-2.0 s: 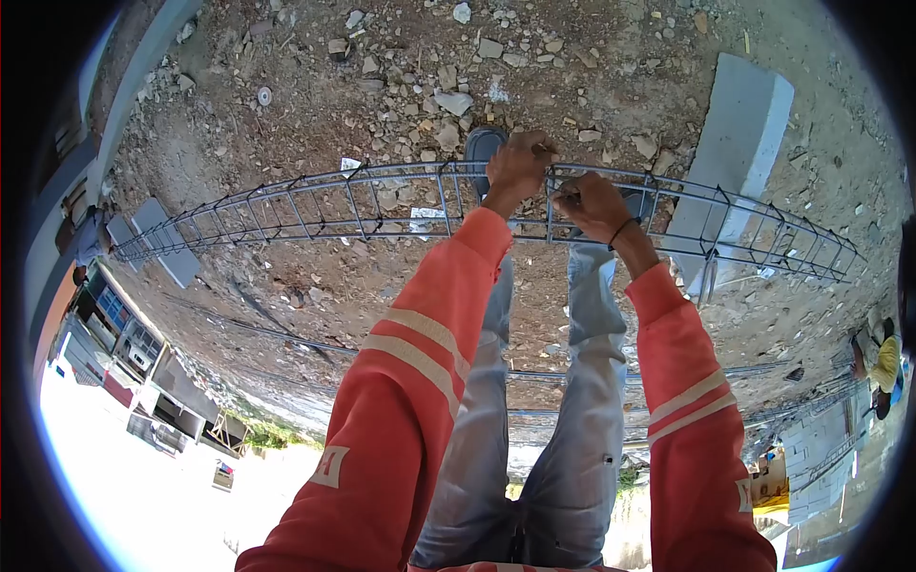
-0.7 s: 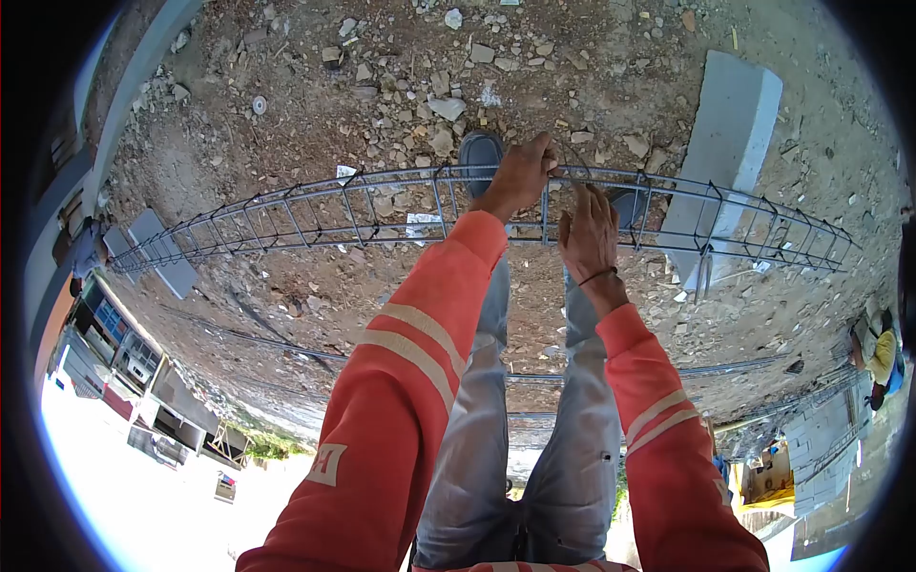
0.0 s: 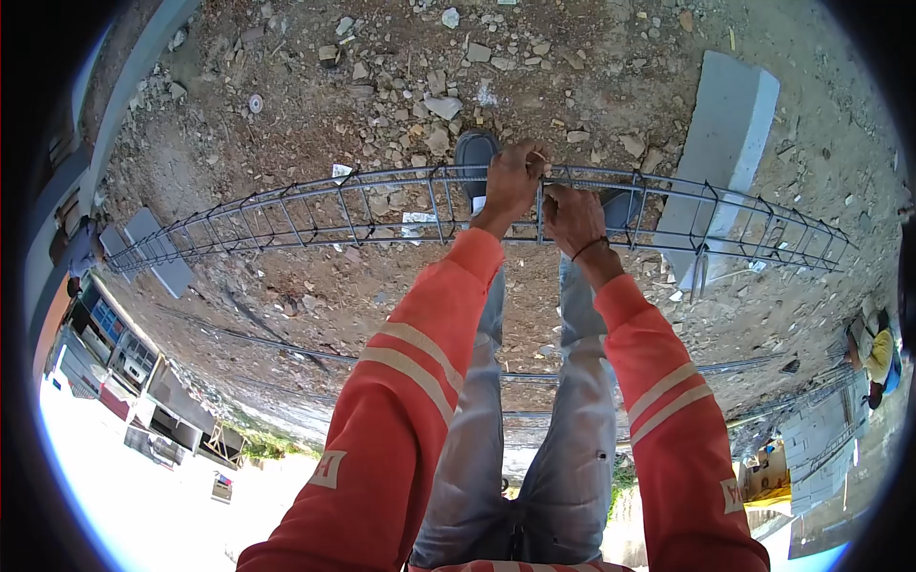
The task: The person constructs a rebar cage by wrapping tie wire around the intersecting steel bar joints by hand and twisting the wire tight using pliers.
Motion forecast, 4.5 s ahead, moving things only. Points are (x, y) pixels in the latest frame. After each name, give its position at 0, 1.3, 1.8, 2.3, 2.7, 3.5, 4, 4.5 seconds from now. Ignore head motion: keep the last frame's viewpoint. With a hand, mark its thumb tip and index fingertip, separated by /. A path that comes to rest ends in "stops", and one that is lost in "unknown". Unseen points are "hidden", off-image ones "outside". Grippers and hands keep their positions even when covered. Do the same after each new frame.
metal pincer pliers: (700, 269) (700, 269) (700, 269) (700, 269) (712, 267) (627, 134) (591, 125) (582, 124)
thin tie wire: (547, 172) (556, 161) (532, 173) (539, 167) (540, 176) (549, 176) (553, 164) (555, 146)
left hand: (545, 163)/(544, 156) (549, 157)/(514, 122) (540, 164)/(531, 137) (540, 164)/(515, 128) (546, 185)/(539, 188) stops
right hand: (552, 201)/(551, 197) (571, 169)/(581, 171) (552, 149)/(539, 167) (690, 272)/(712, 257) (703, 277)/(712, 265) (638, 154)/(598, 137) (602, 134)/(570, 122) (604, 114)/(557, 106)

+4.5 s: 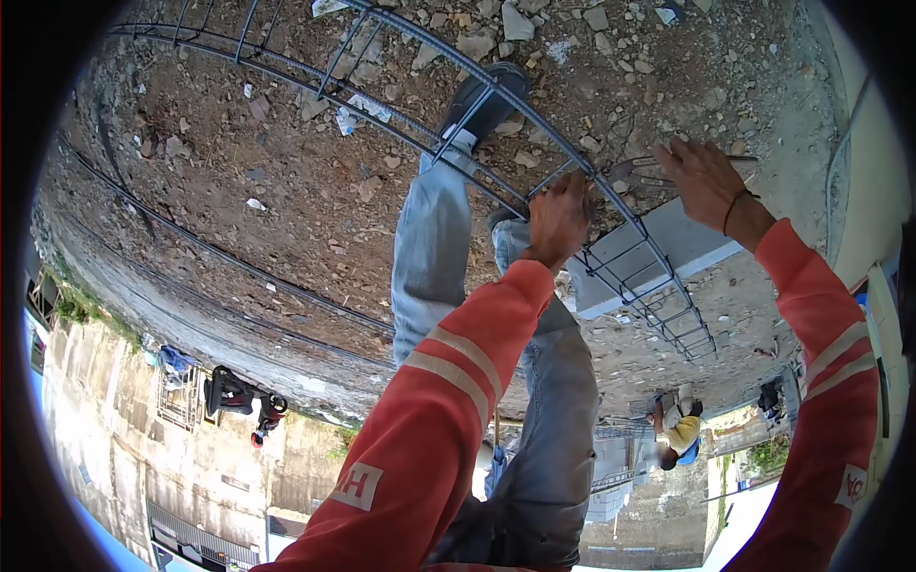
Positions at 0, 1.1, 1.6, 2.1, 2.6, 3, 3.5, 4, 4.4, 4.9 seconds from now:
metal pincer pliers: (664, 170) (662, 161) (656, 179) (659, 160) (639, 168) (663, 181) (657, 166) (658, 199) (666, 198) (664, 189)
thin tie wire: (624, 163) (631, 152) (634, 184) (645, 133) (626, 154) (671, 213) (673, 191) (654, 206) (668, 173) (651, 185)
right hand: (685, 181)/(658, 139) (686, 173)/(682, 143) (680, 192)/(687, 183) (697, 165)/(668, 133) (671, 161)/(657, 146) (695, 215)/(693, 200) (716, 168)/(705, 154) (684, 235)/(694, 218) (705, 260)/(698, 234) (696, 216)/(715, 201)

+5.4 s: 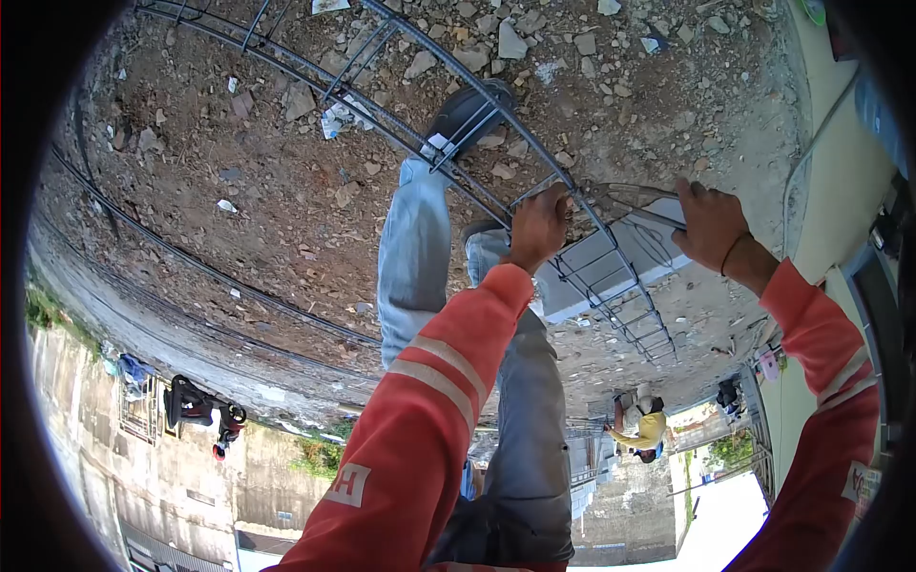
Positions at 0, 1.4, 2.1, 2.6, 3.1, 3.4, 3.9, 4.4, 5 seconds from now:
metal pincer pliers: (644, 202) (630, 212) (512, 289) (551, 323) (555, 293) (537, 288) (491, 236) (495, 242) (495, 242)
thin tie wire: (641, 239) (565, 199) (547, 280) (575, 302) (614, 258) (616, 249) (614, 325) (633, 420) (634, 454)
left hand: (565, 201)/(565, 192) (554, 205)/(556, 188) (556, 292)/(537, 272) (591, 313)/(575, 298) (620, 265)/(622, 255) (616, 258)/(619, 248) (646, 337)/(638, 325) (650, 448)/(652, 436) (662, 481)/(666, 473)
right hand: (681, 226)/(684, 186) (661, 244)/(663, 251) (545, 385)/(548, 372) (555, 377)/(555, 373) (558, 339)/(557, 335) (537, 337)/(537, 335) (506, 293)/(511, 282) (632, 429)/(648, 414) (628, 455)/(643, 454)

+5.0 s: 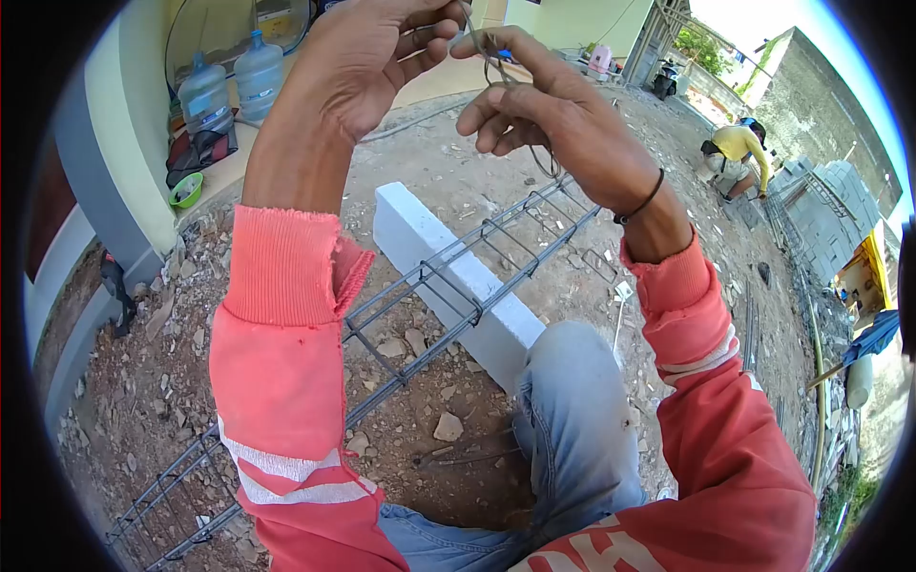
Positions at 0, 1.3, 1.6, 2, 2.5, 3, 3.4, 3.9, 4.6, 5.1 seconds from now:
thin tie wire: (504, 83) hidden hidden hidden (610, 103) (608, 96) (510, 88) (508, 90) (488, 37) (489, 54)

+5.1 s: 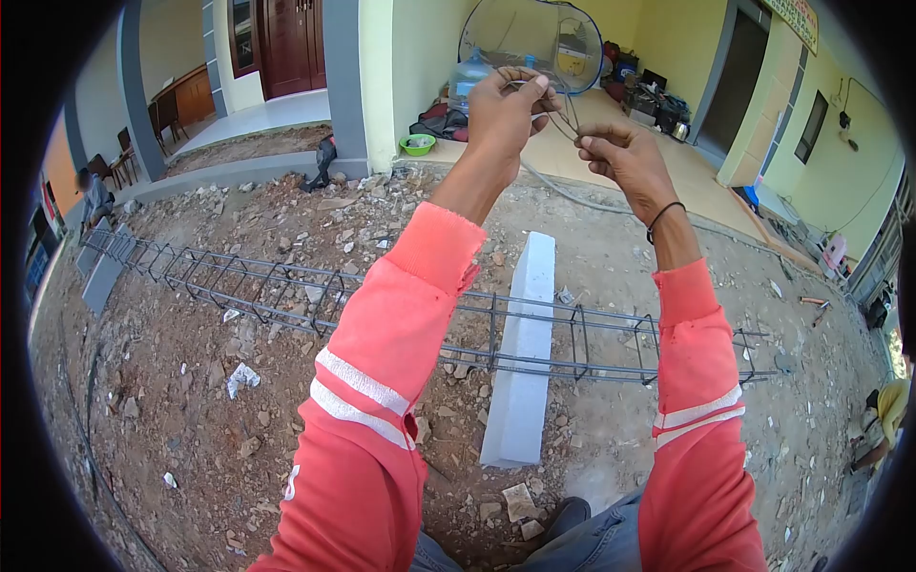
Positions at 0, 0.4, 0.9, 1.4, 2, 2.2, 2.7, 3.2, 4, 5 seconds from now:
thin tie wire: (564, 117) (585, 116) (601, 114) (627, 149) (645, 133) (604, 113) (579, 222) (596, 230) (650, 338) (584, 374)
left hand: (540, 76)/(538, 80) (539, 82)/(549, 89) (570, 98)/(591, 92) (540, 97)/(573, 100) (638, 148)/(617, 163) (614, 125)/(618, 157) (588, 171)/(586, 195) (602, 116)/(600, 115) (639, 277)/(635, 283) (594, 355)/(566, 352)
right hand: (587, 140)/(580, 136) (625, 108)/(616, 101) (636, 103)/(621, 108) (721, 116)/(708, 114) (687, 78)/(672, 82) (634, 76)/(622, 77) (652, 102)/(640, 95) (584, 124)/(575, 130) (644, 329)/(638, 335) (583, 387)/(577, 386)

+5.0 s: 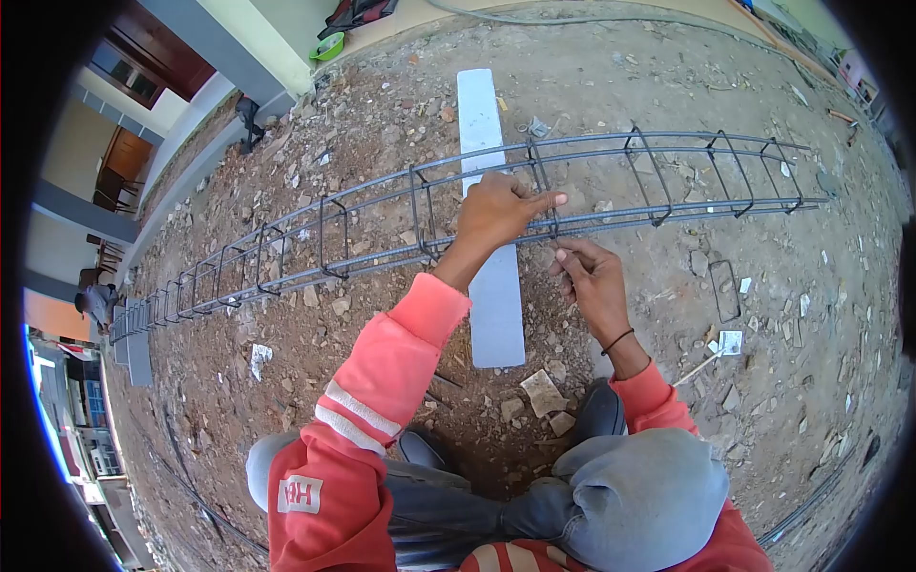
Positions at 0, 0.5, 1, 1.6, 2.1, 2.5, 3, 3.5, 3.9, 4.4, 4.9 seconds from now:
thin tie wire: (557, 233) (556, 235) (566, 221) (596, 194) (620, 194) (610, 198) (615, 183) (603, 274) (596, 271) (571, 246) (576, 256)
left hand: (561, 205)/(525, 208) (558, 218)/(540, 210) (557, 217)/(547, 211) (558, 219)/(552, 209) (556, 221)/(554, 212) (560, 220)/(555, 221) (558, 218)/(559, 215) (562, 223)/(556, 214) (561, 221)/(556, 201) (560, 222)/(548, 217) (558, 236)/(554, 224)
right hand: (560, 252)/(552, 251) (555, 242)/(551, 249) (583, 228)/(587, 222) (574, 194)/(590, 182) (626, 197)/(632, 170) (596, 253)/(604, 220) (614, 227)/(618, 227) (603, 293)/(590, 301) (601, 280)/(612, 252) (578, 263)/(568, 227) (591, 278)/(594, 275)

